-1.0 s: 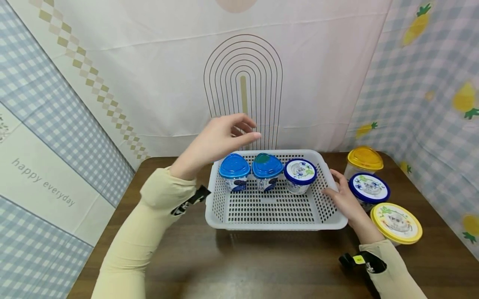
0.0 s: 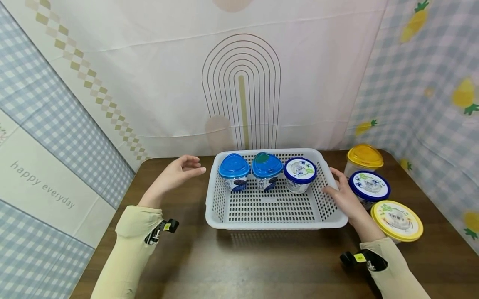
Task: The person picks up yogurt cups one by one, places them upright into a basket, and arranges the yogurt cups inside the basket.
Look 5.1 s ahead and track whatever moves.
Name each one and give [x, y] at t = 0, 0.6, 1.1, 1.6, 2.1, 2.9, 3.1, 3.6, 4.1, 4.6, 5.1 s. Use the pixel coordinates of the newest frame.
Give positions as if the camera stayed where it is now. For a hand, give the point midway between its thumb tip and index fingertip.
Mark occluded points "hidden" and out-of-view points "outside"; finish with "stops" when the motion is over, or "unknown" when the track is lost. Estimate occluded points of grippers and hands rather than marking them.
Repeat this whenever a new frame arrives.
left hand: [204, 165] [219, 181] stops
right hand: [328, 175] [327, 176] [327, 176] [328, 175] [329, 176] [330, 181] [332, 182] [348, 177] [380, 173] [407, 180] [421, 192]

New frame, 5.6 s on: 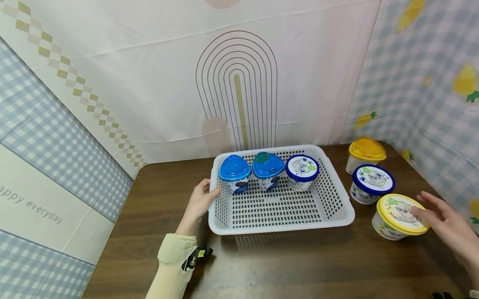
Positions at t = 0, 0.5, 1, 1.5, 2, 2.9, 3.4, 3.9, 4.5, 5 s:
yogurt cup with round yellow-rimmed white lid: [399, 218] [399, 218] [400, 218] [399, 218] [399, 218] [399, 218] [400, 217] [407, 212] [409, 205] [400, 194]
right hand: [421, 197] [415, 202] [415, 206] [413, 209] [412, 211] [412, 211] [412, 210] [419, 205] [421, 200] [411, 189]

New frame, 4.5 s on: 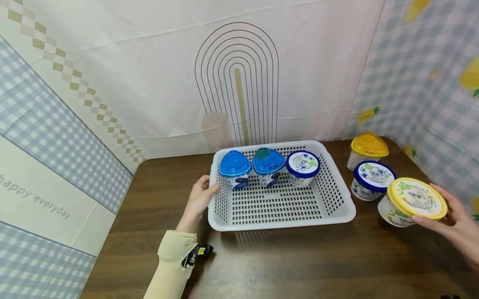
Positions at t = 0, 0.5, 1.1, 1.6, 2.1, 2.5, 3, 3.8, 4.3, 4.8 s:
yogurt cup with round yellow-rimmed white lid: [412, 203] [403, 192] [394, 184] [373, 180] [351, 179] [338, 177] [323, 181] [298, 189] [283, 195] [269, 201]
right hand: [423, 197] [414, 186] [406, 178] [383, 175] [361, 174] [346, 170] [331, 174] [304, 181] [288, 190] [273, 195]

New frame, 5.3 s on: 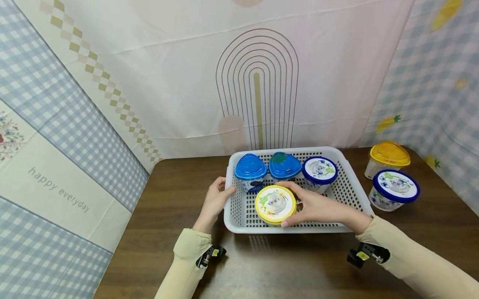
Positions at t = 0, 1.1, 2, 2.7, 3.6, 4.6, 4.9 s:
yogurt cup with round yellow-rimmed white lid: [275, 206] [259, 206] [255, 204] stops
right hand: [280, 201] [263, 203] [259, 200] stops

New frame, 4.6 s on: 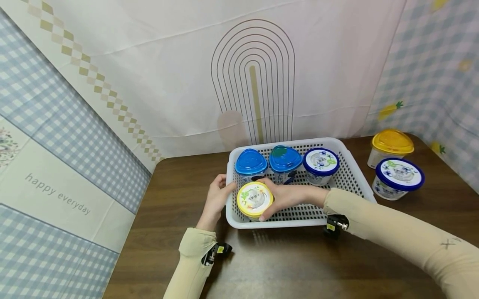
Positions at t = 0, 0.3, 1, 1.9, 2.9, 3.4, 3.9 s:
right hand: [260, 198] [260, 198] [260, 197] [261, 194] [274, 174] [291, 153] [325, 127]

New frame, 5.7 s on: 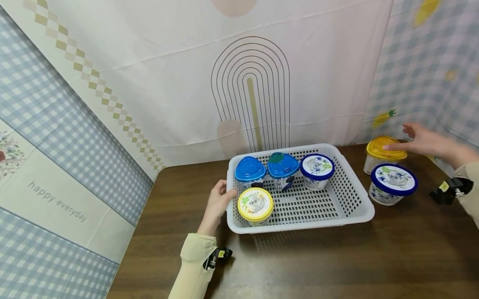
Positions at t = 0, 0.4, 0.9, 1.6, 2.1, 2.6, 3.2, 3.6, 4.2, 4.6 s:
yogurt cup with triangular yellow lid: [384, 154] [384, 154] [382, 153] [383, 153] [383, 153] [383, 153] [388, 145] [394, 135] [390, 128] [378, 125]
right hand: [397, 134] [393, 142] [391, 146] [392, 146] [392, 146] [392, 146] [397, 137] [406, 127] [400, 119] [388, 115]

